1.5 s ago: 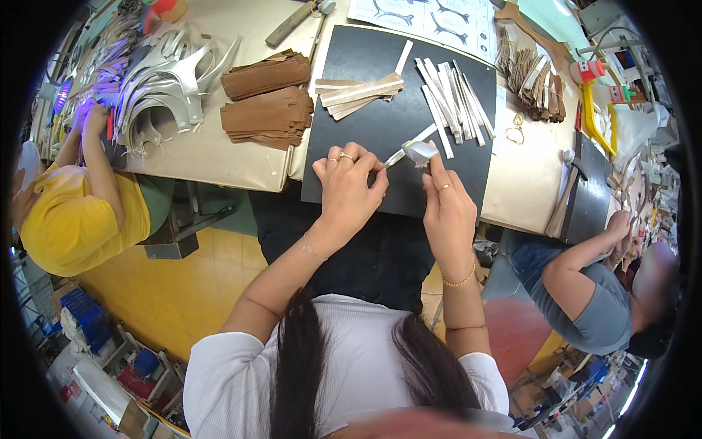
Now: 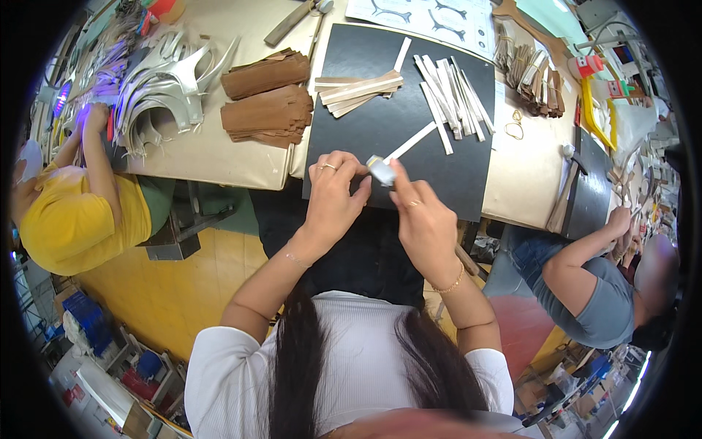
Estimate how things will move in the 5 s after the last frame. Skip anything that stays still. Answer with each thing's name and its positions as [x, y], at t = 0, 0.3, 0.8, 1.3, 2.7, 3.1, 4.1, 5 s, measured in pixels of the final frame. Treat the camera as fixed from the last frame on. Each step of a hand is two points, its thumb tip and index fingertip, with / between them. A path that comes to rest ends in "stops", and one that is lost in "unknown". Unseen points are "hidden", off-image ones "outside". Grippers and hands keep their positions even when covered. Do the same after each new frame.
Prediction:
metal-headed hammer: [382, 171] [395, 170] [460, 178] [442, 178] [388, 91] [379, 89] [437, 164] [438, 147]
folded white leather strip: [399, 151] [408, 146] [416, 108] [421, 106] hidden hidden hidden hidden
tan and white leather strip: [361, 88] [361, 88] [361, 88] hidden [362, 90] [332, 50] [409, 156] [414, 156]
left hand: [365, 182]/[363, 172] [383, 199]/[388, 189] [417, 160]/[428, 126] [398, 64]/[384, 61] [358, 92]/[357, 83] [334, 65]/[329, 67] [396, 159]/[407, 148] [398, 164]/[409, 153]
right hand: [395, 194]/[392, 158] [409, 194]/[406, 159] [462, 199]/[470, 172] [444, 198]/[453, 170] [397, 114]/[397, 86] [385, 109]/[386, 83] [441, 185]/[449, 156] [439, 170]/[447, 138]

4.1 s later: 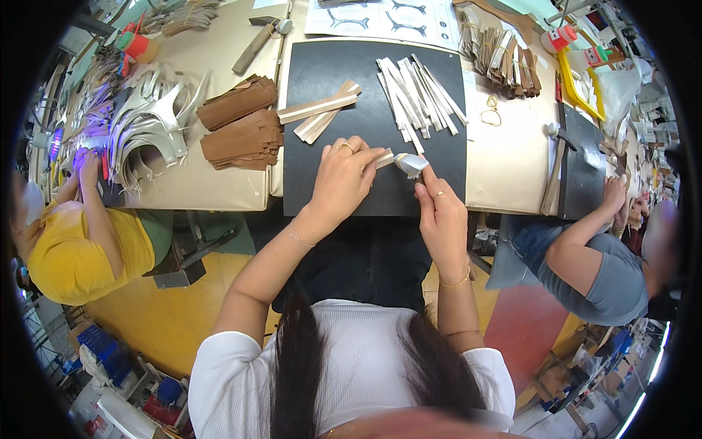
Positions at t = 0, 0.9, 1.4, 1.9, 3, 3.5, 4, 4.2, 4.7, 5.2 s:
metal-headed hammer: [411, 165] [409, 148] [411, 152] [404, 154] [402, 153] [403, 148] [404, 144] [396, 151] [404, 143] [396, 146]
left hand: [372, 165]/[381, 153] [374, 170]/[383, 158] [386, 167]/[382, 160] [384, 161]/[378, 160] [379, 169]/[376, 164] [380, 163]/[377, 163] [379, 162]/[375, 161] [379, 161]/[375, 161] [377, 159]/[374, 158] [372, 164]/[368, 163]
right hand: [419, 185]/[422, 155] [414, 170]/[416, 137] [418, 176]/[420, 143] [413, 176]/[414, 143] [411, 175]/[412, 144] [416, 171]/[415, 136] [414, 167]/[414, 136] [408, 169]/[407, 136] [413, 164]/[413, 133] [406, 168]/[404, 137]

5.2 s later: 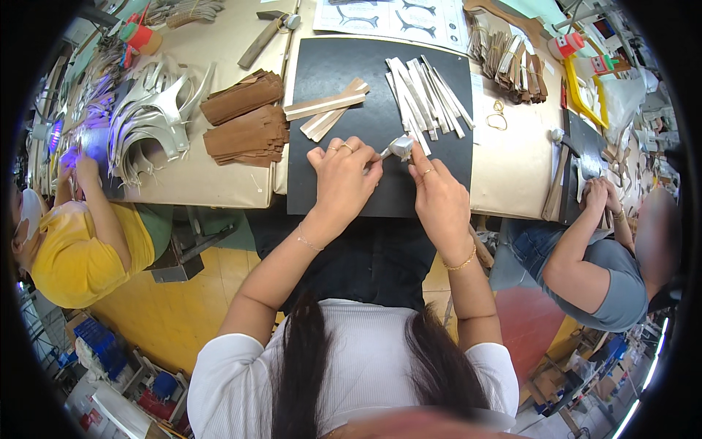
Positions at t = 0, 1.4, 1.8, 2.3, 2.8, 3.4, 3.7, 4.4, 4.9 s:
metal-headed hammer: [403, 147] [396, 147] [397, 148] [391, 155] [396, 145] [370, 170] [368, 172] [353, 188] [433, 169]
left hand: [377, 164]/[373, 163] [375, 160]/[372, 159] [371, 166]/[367, 165] [367, 169]/[363, 168] [364, 173]/[360, 173] [358, 180]/[354, 179] [356, 182]/[353, 181] [343, 196]/[338, 186] [368, 169]/[366, 155]
right hand: [412, 169]/[411, 138] [408, 167]/[409, 136] [402, 172]/[403, 138] [401, 176]/[399, 144] [400, 175]/[398, 139] [387, 185]/[381, 149] [385, 191]/[378, 157] [376, 204]/[365, 167] [438, 192]/[442, 160]

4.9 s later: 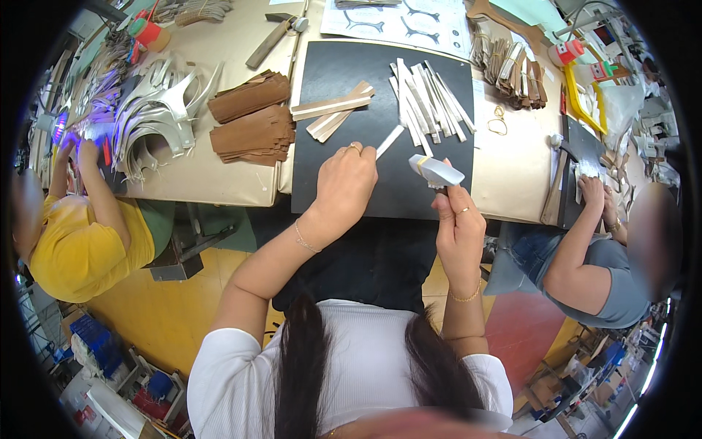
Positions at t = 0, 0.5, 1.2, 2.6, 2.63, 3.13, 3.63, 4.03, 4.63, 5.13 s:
metal-headed hammer: [435, 171] [447, 178] [419, 171] [423, 166] [420, 167] [415, 163] [421, 163] [420, 167] [416, 164] [424, 159]
tan and white leather strip: [380, 149] [400, 90] stops
tan and white leather strip: [331, 105] [358, 94] [392, 172] [393, 177] [393, 177] [394, 171] [399, 168] [404, 164] stops
left hand: [371, 171]/[369, 157] [362, 101]/[359, 85] [383, 173]/[389, 159] [377, 181]/[399, 174] [379, 182]/[400, 175] [383, 179]/[393, 168] [399, 173]/[393, 169] stops
right hand: [440, 193]/[444, 162] [449, 198]/[455, 170] [428, 192]/[431, 163] [425, 189]/[428, 156] [424, 189]/[427, 156] [424, 184]/[425, 157] [428, 184]/[431, 156] [426, 189]/[430, 157] [424, 185]/[425, 155] [427, 184]/[433, 150]

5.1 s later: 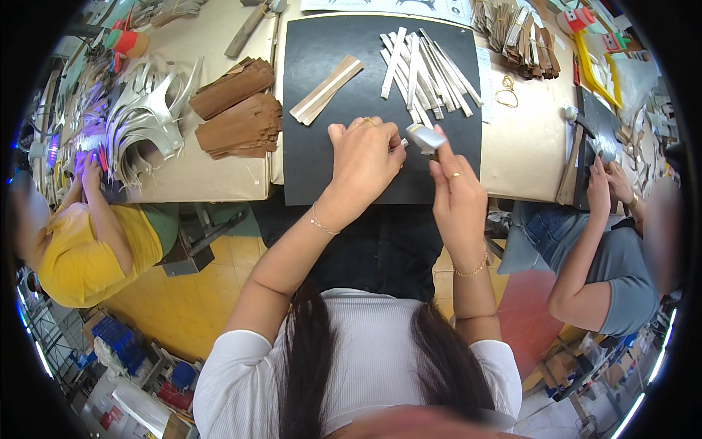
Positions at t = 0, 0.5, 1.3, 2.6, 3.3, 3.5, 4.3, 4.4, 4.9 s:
metal-headed hammer: [426, 138] [423, 141] [414, 142] [410, 142] [401, 142] [400, 142] [412, 142] [393, 144] [393, 144]
tan and white leather strip: [404, 143] [404, 142] [397, 146] [390, 145] [385, 150] [383, 152] [386, 145] [384, 146] [376, 154]
left hand: [397, 148]/[389, 149] [399, 149]/[391, 149] [390, 153]/[386, 153] [383, 151]/[378, 151] [389, 160]/[382, 151] [384, 162]/[380, 150] [378, 155]/[372, 156] [378, 153]/[372, 156] [376, 160]/[372, 153]
right hand: [431, 165]/[435, 128] [426, 167]/[428, 131] [425, 164]/[426, 132] [420, 163]/[421, 129] [414, 165]/[410, 131] [414, 165]/[410, 132] [413, 166]/[413, 127] [409, 163]/[408, 125] [403, 169]/[401, 134]

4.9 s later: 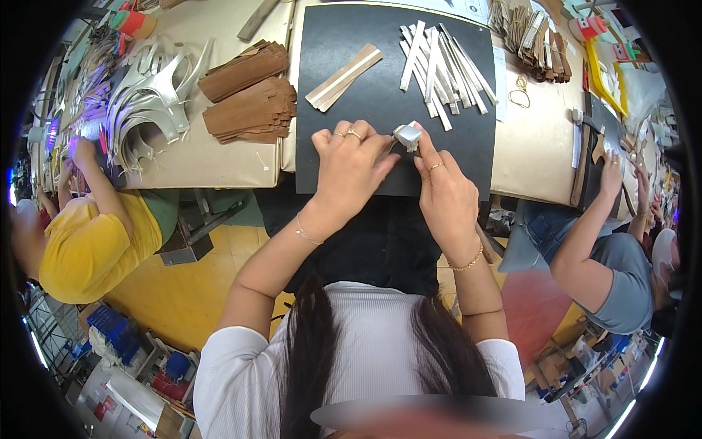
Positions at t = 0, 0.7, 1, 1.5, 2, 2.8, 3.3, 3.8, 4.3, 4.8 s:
metal-headed hammer: [408, 136] [412, 133] [407, 133] [401, 140] [419, 129] [421, 120] [396, 139] [399, 139] [394, 145] [390, 144]
tan and white leather strip: [389, 145] [392, 140] [391, 141] [378, 151] [386, 143] [391, 136] [406, 121] [382, 143] [394, 128] [377, 151]
left hand: [389, 152]/[386, 144] [384, 148]/[379, 148] [383, 150]/[380, 149] [381, 157]/[376, 147] [379, 153]/[374, 152] [383, 149]/[379, 147] [383, 148]/[378, 149] [377, 157]/[373, 152] [376, 156]/[371, 157] [373, 164]/[367, 159]
right hand: [417, 162]/[417, 127] [421, 161]/[423, 124] [421, 158]/[422, 118] [415, 164]/[412, 130] [418, 161]/[422, 120] [430, 148]/[431, 110] [417, 158]/[412, 117] [412, 163]/[407, 127] [408, 167]/[402, 129] [404, 167]/[399, 131]

